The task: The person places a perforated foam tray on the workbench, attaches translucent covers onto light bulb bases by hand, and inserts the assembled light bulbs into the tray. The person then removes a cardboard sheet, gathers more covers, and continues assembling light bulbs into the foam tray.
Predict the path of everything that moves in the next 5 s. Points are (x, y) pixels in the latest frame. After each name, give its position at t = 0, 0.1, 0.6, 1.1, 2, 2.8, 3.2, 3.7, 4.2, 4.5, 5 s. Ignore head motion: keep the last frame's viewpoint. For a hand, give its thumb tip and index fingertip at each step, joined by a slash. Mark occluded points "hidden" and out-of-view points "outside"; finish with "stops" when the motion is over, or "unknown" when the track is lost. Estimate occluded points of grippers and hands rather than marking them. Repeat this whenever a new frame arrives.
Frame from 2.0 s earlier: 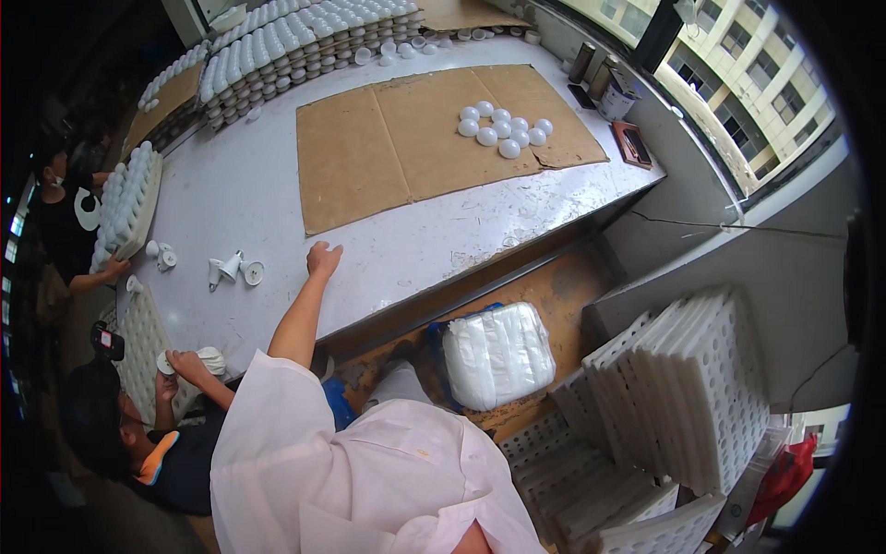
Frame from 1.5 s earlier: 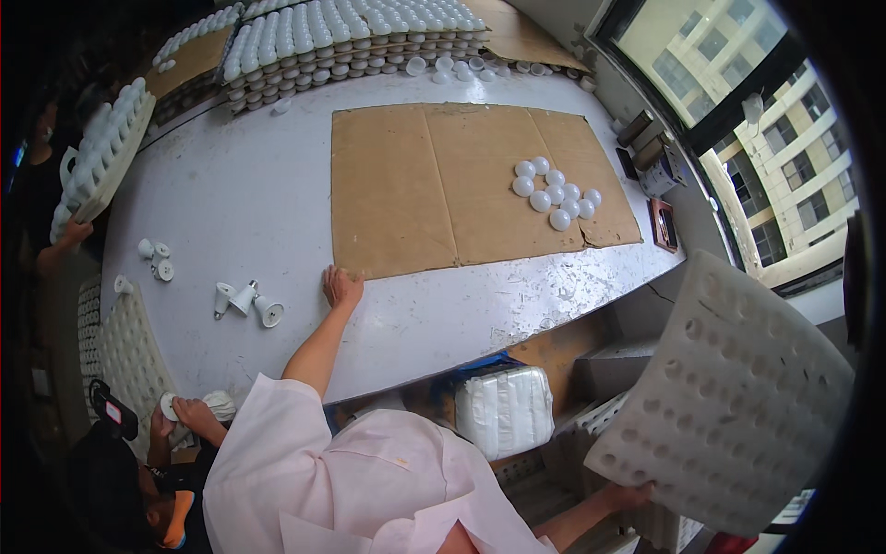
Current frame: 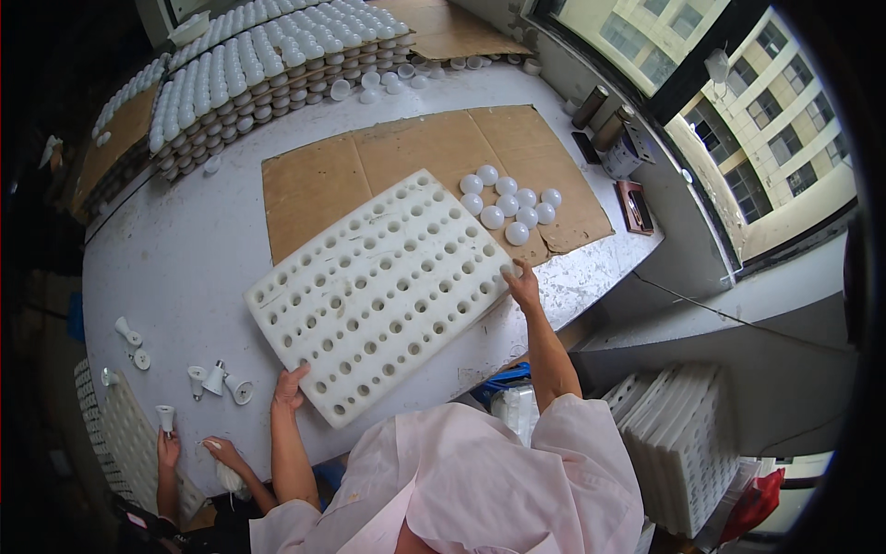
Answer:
white light bulb base: (239, 389) (239, 389) (239, 389) (239, 389) (247, 363) (413, 360) (438, 371) (432, 373) (426, 383) (422, 386) (416, 385)
translucent dome bulb cover: (516, 233) (516, 233) (516, 233) (519, 215) (500, 337) (504, 329) (473, 339) (466, 347) (450, 373) (443, 378) (438, 380)
left hand: (309, 368)/(308, 353) (308, 368)/(304, 355) (309, 392)/(307, 385) (283, 383)/(264, 397) (265, 363)/(245, 346) (430, 373)/(416, 353) (462, 390)/(455, 370) (449, 394)/(447, 379) (446, 405)/(436, 391) (440, 409)/(429, 392) (440, 398)/(421, 388)
right hand: (503, 274)/(516, 263) (508, 278)/(517, 269) (512, 275)/(515, 265) (514, 224)/(519, 205) (485, 344)/(489, 320) (507, 344)/(491, 307) (484, 354)/(459, 317) (472, 369)/(454, 329) (449, 401)/(427, 355) (446, 402)/(418, 361) (432, 398)/(408, 366)

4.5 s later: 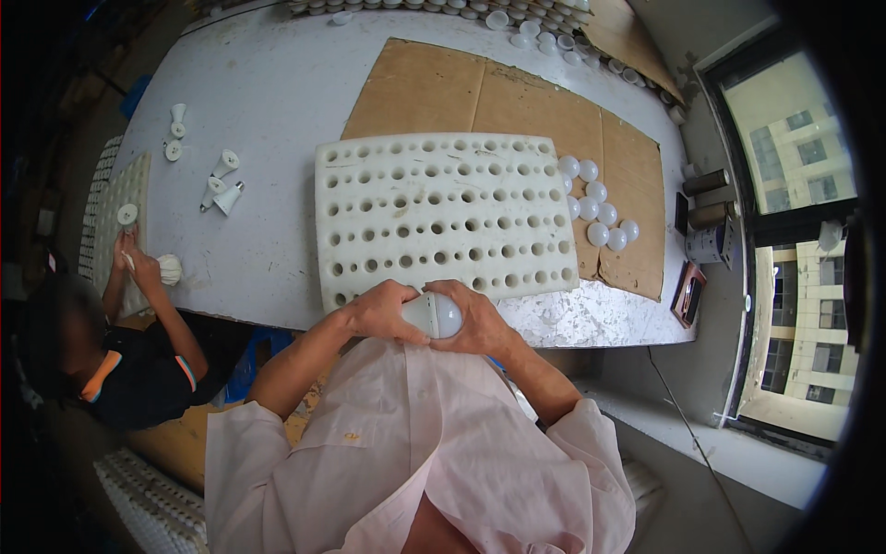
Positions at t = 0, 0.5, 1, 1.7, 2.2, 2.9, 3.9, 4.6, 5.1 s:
white perforated foam tray: (446, 219) (446, 219) (446, 219) (446, 219) (446, 219) (446, 219) (444, 225) (425, 225) (425, 225)
white light bulb base: (418, 313) (414, 308) (417, 311) (402, 290) (411, 203) (329, 148) stops
translucent dome bulb cover: (444, 316) (440, 314) (444, 317) (428, 268) (428, 189) (323, 134) stops
translucent dome bulb cover: (598, 234) (598, 234) (598, 234) (598, 234) (598, 234) (598, 234) (598, 234) (595, 234) (600, 266)
left hand: (421, 344)/(421, 323) (429, 333)/(415, 314) (436, 332)/(419, 323) (405, 251)/(433, 285) (346, 268)/(321, 248) (351, 304)/(337, 274) (328, 296)/(322, 284) (303, 292)/(293, 274) (245, 215)/(231, 200)
right hand: (430, 341)/(431, 286) (421, 329)/(421, 283) (422, 332)/(424, 297) (419, 310)/(432, 238) (416, 210)/(439, 168) (363, 163)/(376, 114) (559, 281)/(558, 286) (586, 241)/(606, 228) (610, 265)/(608, 261)

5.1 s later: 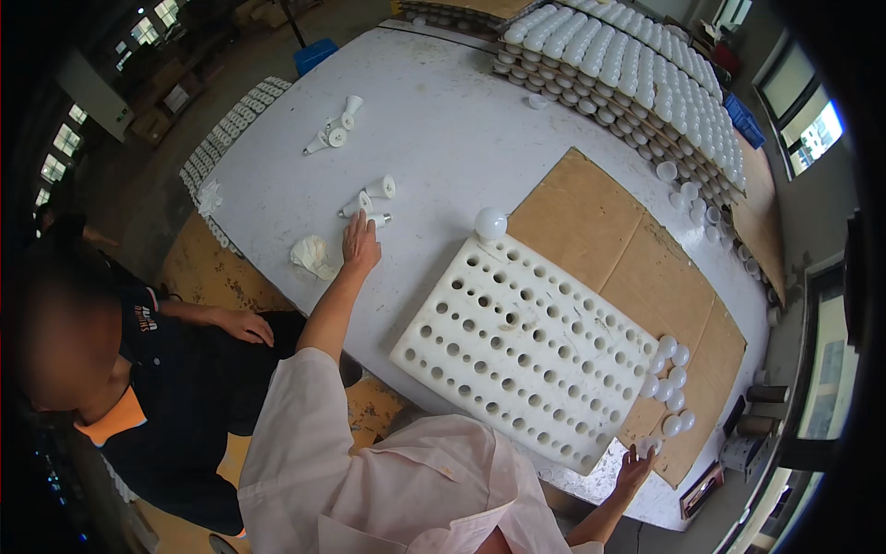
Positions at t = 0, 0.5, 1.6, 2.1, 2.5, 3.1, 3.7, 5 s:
white light bulb base: (375, 220) (379, 219) (510, 397) (508, 403) (503, 401) (513, 408) (502, 380) (515, 256)
translucent dome bulb cover: (647, 446) (604, 450) (542, 418) (529, 417) (524, 418) (532, 423) (533, 385) (519, 240)
left hand: (376, 244)/(370, 223) (382, 225)/(382, 222) (494, 377)/(501, 380) (501, 385)/(502, 384) (496, 384)/(496, 384) (511, 402)/(495, 409) (496, 359)/(504, 383) (356, 230)/(350, 215)
right hand: (655, 448)/(654, 442) (594, 454)/(618, 440) (510, 426)/(550, 392) (498, 428)/(536, 388) (495, 420)/(529, 385) (506, 415)/(523, 400) (513, 396)/(545, 356) (612, 428)/(627, 424)

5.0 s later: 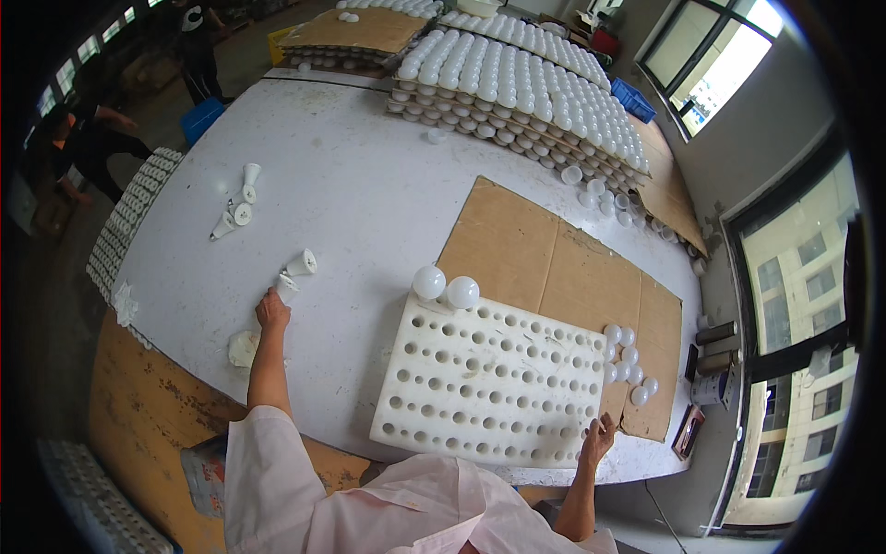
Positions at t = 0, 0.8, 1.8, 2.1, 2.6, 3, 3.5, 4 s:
white light bulb base: (284, 287) (405, 399) (521, 436) (524, 446) (515, 447) (510, 448) (501, 454) (494, 451)
translucent dome bulb cover: (609, 373) (616, 387) (564, 417) (549, 435) (536, 443) (537, 444) (519, 449) (513, 450)
left hand: (290, 307)/(280, 292) (400, 403)/(392, 383) (503, 448)/(500, 433) (514, 459)/(503, 443) (510, 460)/(502, 444) (507, 461)/(497, 446) (495, 466)/(487, 454) (494, 465)/(486, 452)
right hand: (593, 421)/(604, 413) (601, 392)/(617, 376) (546, 434)/(561, 392) (523, 456)/(539, 409) (510, 465)/(525, 421) (511, 465)/(527, 421) (493, 471)/(508, 422) (488, 463)/(503, 423)

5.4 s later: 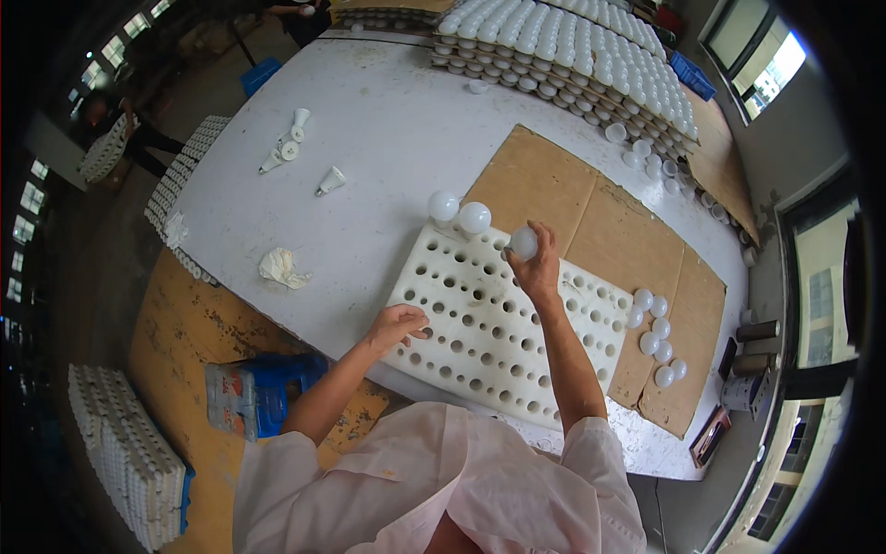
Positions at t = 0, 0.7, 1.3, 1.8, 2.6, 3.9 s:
white light bulb base: (331, 180) (335, 185) (341, 229) (479, 322) (505, 386) (495, 396)
translucent dome bulb cover: (525, 244) (506, 229) stops
translucent dome bulb cover: (649, 342) (649, 342) (649, 342) (656, 351) (534, 384) (498, 396)
left hand: (423, 320)/(423, 317) (336, 209)/(324, 189) (337, 237)/(337, 230) (453, 344)/(457, 330) (497, 408)/(495, 387) (499, 400)/(479, 391)
right hand: (509, 255)/(532, 226) (500, 271)/(525, 228) (635, 357)/(656, 347) (651, 349)/(660, 340) (514, 411)/(532, 361) (478, 403)/(492, 369)

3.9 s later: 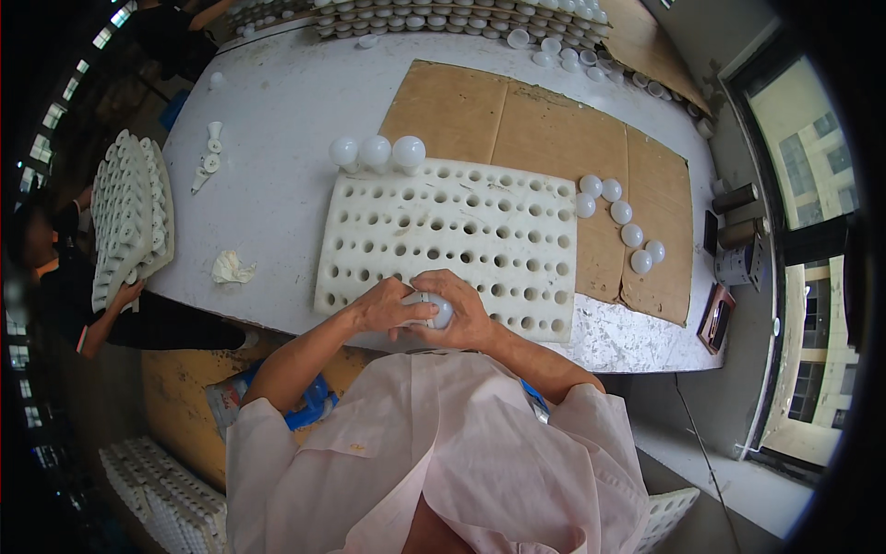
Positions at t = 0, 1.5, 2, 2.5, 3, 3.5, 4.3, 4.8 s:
white light bulb base: (415, 306) (374, 271) (411, 212) (441, 167) stops
white light bulb base: (201, 177) (201, 177) (201, 177) (201, 177) (201, 177) (201, 177) (205, 178) (224, 182)
translucent dome bulb cover: (436, 312) (400, 256) (433, 159) (441, 151) stops
translucent dome bulb cover: (641, 260) (641, 260) (641, 260) (635, 256) (629, 265) (623, 275) (524, 273) (500, 253)
translucent dome bulb cover: (653, 252) (653, 252) (653, 252) (649, 242) (612, 237) (599, 234) stops
translucent dome bulb cover: (631, 235) (631, 235) (631, 235) (631, 235) (590, 241) (583, 236) stops
left hand: (434, 315)/(422, 314) (377, 253)/(397, 282) (340, 262)/(329, 255) (323, 265)/(323, 266) (339, 268)/(333, 271) (325, 254)/(317, 255) (212, 191)/(204, 180) (239, 192)/(226, 191)
right hand: (419, 325)/(417, 284) (395, 279)/(400, 232) (436, 176)/(437, 141) (621, 237)/(648, 231) (590, 253)/(603, 237) (619, 267)/(630, 266) (524, 266)/(548, 261) (485, 261)/(518, 238)

